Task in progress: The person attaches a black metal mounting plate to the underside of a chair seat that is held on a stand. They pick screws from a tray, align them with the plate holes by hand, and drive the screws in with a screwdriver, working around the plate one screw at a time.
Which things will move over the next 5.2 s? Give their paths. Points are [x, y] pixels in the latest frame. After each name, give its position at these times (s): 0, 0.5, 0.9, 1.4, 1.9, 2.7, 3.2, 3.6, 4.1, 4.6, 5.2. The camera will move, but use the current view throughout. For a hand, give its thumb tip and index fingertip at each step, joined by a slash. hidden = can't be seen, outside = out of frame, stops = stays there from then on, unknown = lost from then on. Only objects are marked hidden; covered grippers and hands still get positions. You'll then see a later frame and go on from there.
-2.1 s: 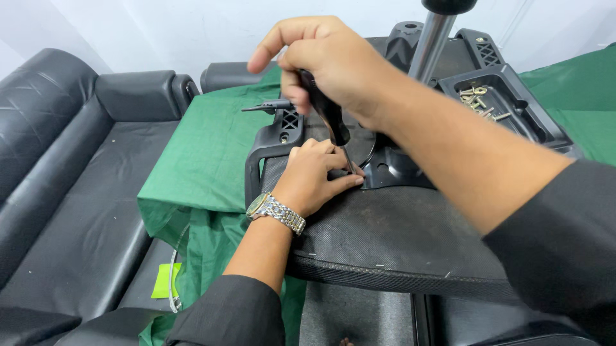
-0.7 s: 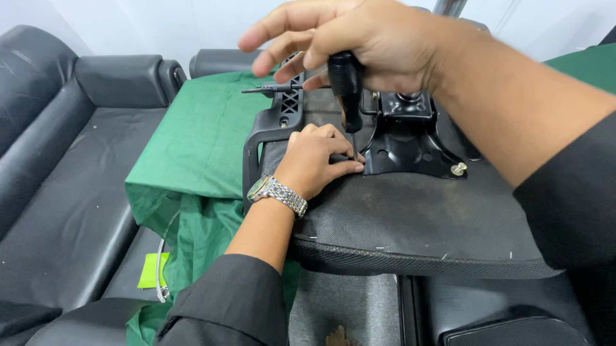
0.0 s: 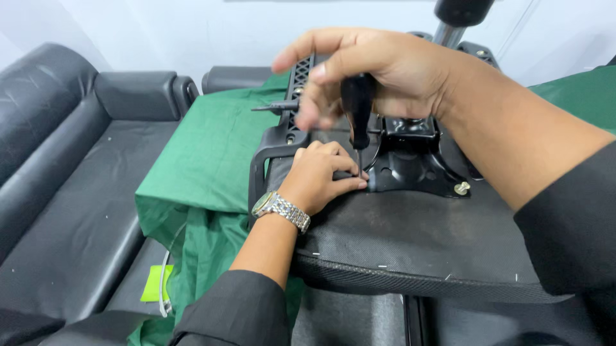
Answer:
black-handled screwdriver: [359, 121] [343, 123] [357, 116] [364, 131] [362, 124] [381, 123] [318, 116] [338, 131] [365, 120] [345, 124] [336, 132]
right hand: [320, 71]/[300, 86] [304, 29]/[318, 79] [318, 27]/[340, 76] [321, 54]/[359, 93] [309, 54]/[339, 100] [353, 43]/[388, 93] [311, 51]/[305, 109] [302, 48]/[317, 104] [332, 62]/[354, 101] [312, 59]/[319, 97] [311, 73]/[312, 114]

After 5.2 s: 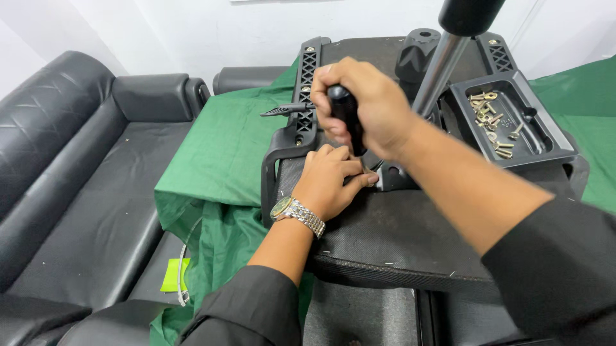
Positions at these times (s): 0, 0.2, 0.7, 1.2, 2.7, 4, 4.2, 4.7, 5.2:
black-handled screwdriver: [351, 128] [365, 122] [363, 120] [373, 117] [356, 125] [359, 128] [362, 126] [483, 108] [561, 130]
left hand: [374, 179]/[366, 175] [374, 179]/[365, 177] [375, 182]/[364, 180] [374, 182]/[366, 179] [373, 192]/[377, 164] [357, 140]/[364, 156] [361, 147]/[362, 160] [373, 187]/[381, 181] [465, 195]/[464, 176]
right hand: [326, 68]/[327, 109] [341, 68]/[355, 98] [344, 54]/[336, 84] [374, 40]/[353, 74] [338, 22]/[350, 80] [343, 54]/[357, 95] [356, 43]/[358, 84] [515, 13]/[513, 54] outside

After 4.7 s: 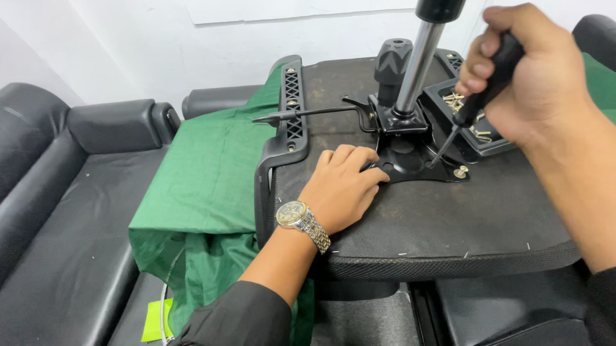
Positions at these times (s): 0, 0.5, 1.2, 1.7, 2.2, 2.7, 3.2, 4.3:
black-handled screwdriver: [477, 98] [547, 112] [552, 115] [536, 108] [533, 111] [541, 108] [537, 108] [541, 112]
brass screw with washer: [461, 172] [465, 177] [492, 173] [499, 167] [496, 169] [495, 175] [492, 176] [499, 176]
left hand: [376, 188]/[384, 181] [464, 186]/[458, 168] [483, 180]/[469, 175] [481, 172]/[467, 170] [480, 177]/[467, 172] [473, 181]/[464, 176] [475, 185]/[463, 173] [480, 188]/[467, 176]
right hand: [496, 9]/[499, 45] [607, 25]/[592, 66] [595, 26]/[583, 66] [514, 72]/[500, 58] [517, 94]/[512, 81] [549, 96]/[537, 91] [554, 96]/[538, 86] [558, 105]/[540, 84]

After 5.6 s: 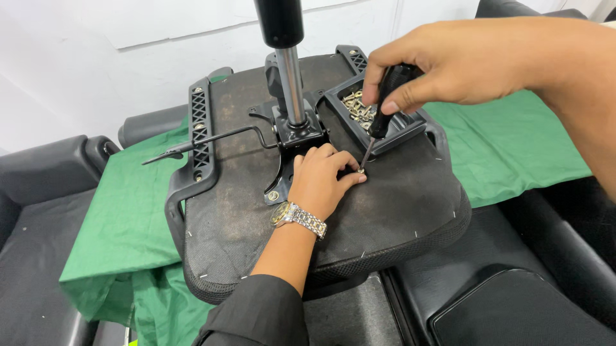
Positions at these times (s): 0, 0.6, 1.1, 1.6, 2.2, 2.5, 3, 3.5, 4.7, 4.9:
black-handled screwdriver: [382, 118] [379, 113] [393, 102] [382, 108] [379, 109] [380, 118] [376, 120] [390, 111] [384, 115] [381, 121]
left hand: [364, 180]/[354, 172] [363, 185]/[358, 164] [359, 177]/[356, 164] [371, 175]/[350, 169] [369, 165]/[355, 164] [367, 166]/[355, 167] [371, 173]/[357, 170] [370, 171]/[358, 170] [374, 177]/[362, 172] [372, 169]/[356, 172]
right hand: [379, 107]/[370, 96] [390, 103]/[378, 87] [387, 75]/[411, 59] [376, 64]/[411, 67] [371, 76]/[399, 71] [366, 105]/[384, 87] [367, 112]/[376, 92] [379, 94]/[398, 87] [375, 87]/[396, 80] [369, 110]/[382, 91]

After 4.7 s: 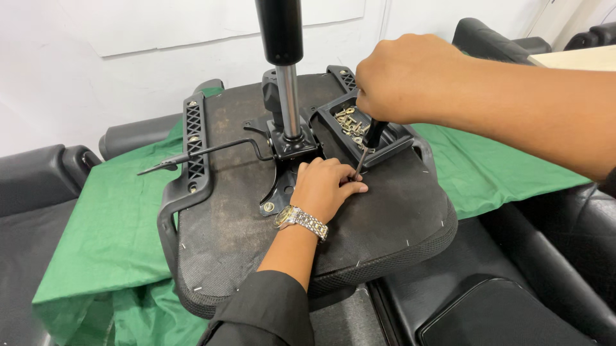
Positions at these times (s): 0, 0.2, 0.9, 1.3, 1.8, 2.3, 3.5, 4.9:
right hand: [368, 103]/[386, 97] [363, 124]/[375, 107] [373, 111]/[401, 99] [371, 119]/[383, 103] [352, 109]/[379, 94] [371, 95]/[392, 93] [367, 87]/[391, 84] [353, 100]/[374, 89]

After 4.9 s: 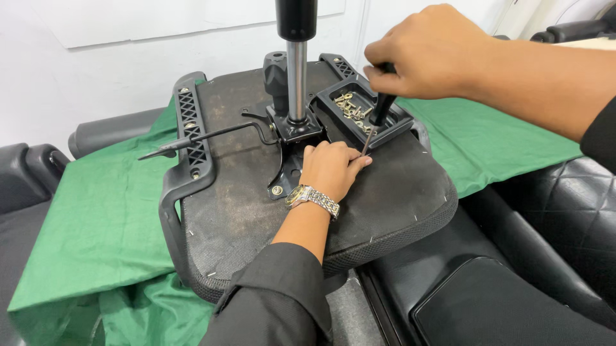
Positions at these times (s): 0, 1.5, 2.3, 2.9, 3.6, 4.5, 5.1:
black-handled screwdriver: [382, 108] hidden [389, 170] [373, 115] [372, 105] [363, 114] [369, 116]
brass screw with washer: [361, 159] hidden [348, 168] stops
left hand: [369, 160]/[359, 161] [324, 180]/[268, 152] [322, 182]/[265, 153] [362, 174]/[355, 161] [355, 170]/[350, 164] [357, 171]/[350, 165] [360, 169]/[346, 167]
right hand: [367, 79]/[386, 69] [324, 144]/[332, 145] [330, 138]/[343, 144] [370, 82]/[368, 81] [366, 76]/[364, 72] [351, 102]/[360, 85] [356, 106]/[370, 78]

